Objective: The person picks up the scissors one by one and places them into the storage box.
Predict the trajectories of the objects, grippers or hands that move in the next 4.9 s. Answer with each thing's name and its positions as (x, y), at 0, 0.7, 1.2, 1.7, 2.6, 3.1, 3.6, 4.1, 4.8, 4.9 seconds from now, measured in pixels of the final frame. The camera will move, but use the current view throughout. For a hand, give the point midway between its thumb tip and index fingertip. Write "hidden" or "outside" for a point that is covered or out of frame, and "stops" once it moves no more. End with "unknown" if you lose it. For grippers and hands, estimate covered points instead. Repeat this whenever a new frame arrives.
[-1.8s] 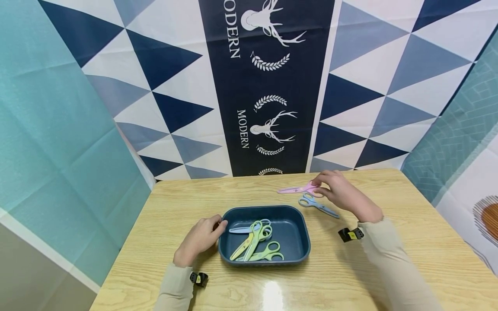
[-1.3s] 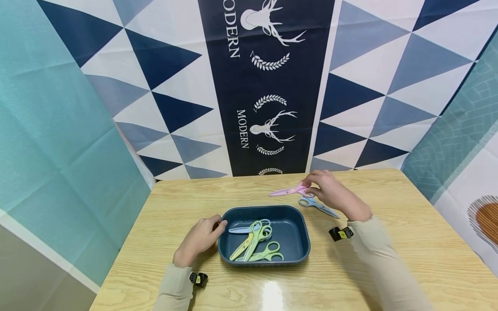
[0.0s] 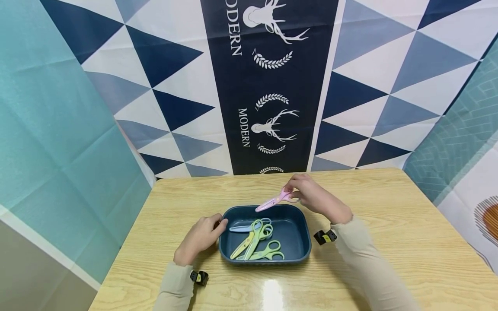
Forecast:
pink scissors: (275, 200) (265, 210) (262, 215) (258, 219) (252, 228) (251, 232) stops
right hand: (296, 195) (285, 202) (280, 206) (275, 209) (270, 220) (269, 224) (266, 227) (266, 227) (268, 218) (269, 215)

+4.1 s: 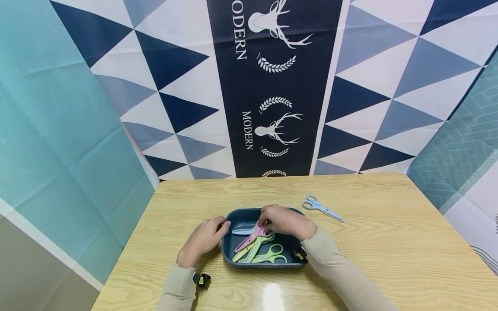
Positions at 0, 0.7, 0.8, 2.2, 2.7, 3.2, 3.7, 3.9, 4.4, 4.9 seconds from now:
light blue scissors: (321, 208) (321, 208) (321, 208) (321, 208) (321, 208) (321, 208) (321, 208) (321, 208) (316, 197) (317, 195)
right hand: (269, 229) (271, 220) (272, 217) (307, 186) (312, 190) (314, 196) (315, 198) (316, 199) (317, 204) (322, 205)

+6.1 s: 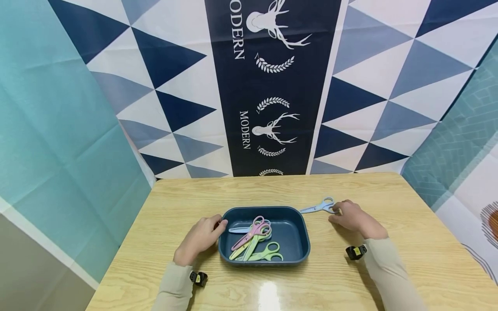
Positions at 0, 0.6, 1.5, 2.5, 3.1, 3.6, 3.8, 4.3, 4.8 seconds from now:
right hand: (339, 214) (333, 200) (337, 206) (337, 208) stops

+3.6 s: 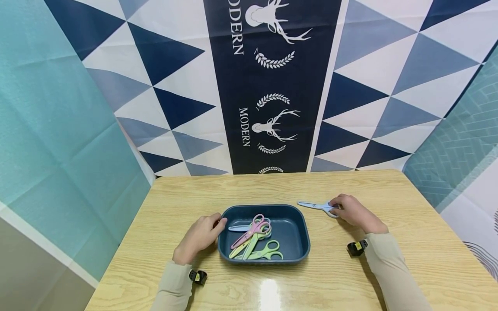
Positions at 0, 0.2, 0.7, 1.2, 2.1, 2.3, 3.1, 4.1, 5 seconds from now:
light blue scissors: (319, 206) (319, 206) (319, 207) (319, 206) (317, 203) (316, 202) (315, 201) (312, 199) (307, 201)
right hand: (338, 210) (338, 210) (338, 209) (338, 209) (335, 205) (335, 205) (334, 203) (330, 202) (327, 203)

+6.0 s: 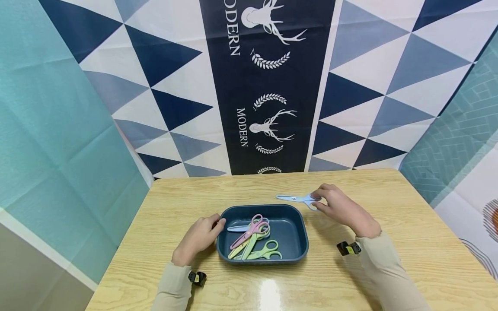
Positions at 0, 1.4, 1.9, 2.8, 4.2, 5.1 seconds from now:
light blue scissors: (300, 199) (287, 203) (281, 202) (270, 204) (257, 207) (252, 215)
right hand: (320, 202) (307, 203) (301, 203) (289, 204) (275, 206) (271, 213)

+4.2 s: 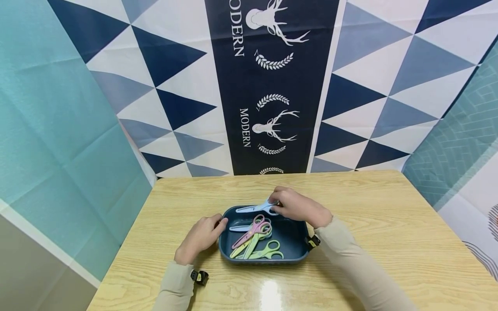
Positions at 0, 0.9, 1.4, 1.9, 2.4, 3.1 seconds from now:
light blue scissors: (259, 207) (255, 215) (251, 223) (250, 223) (250, 225) (248, 230)
right hand: (278, 206) (273, 213) (271, 216) (268, 217) (265, 219) (271, 215)

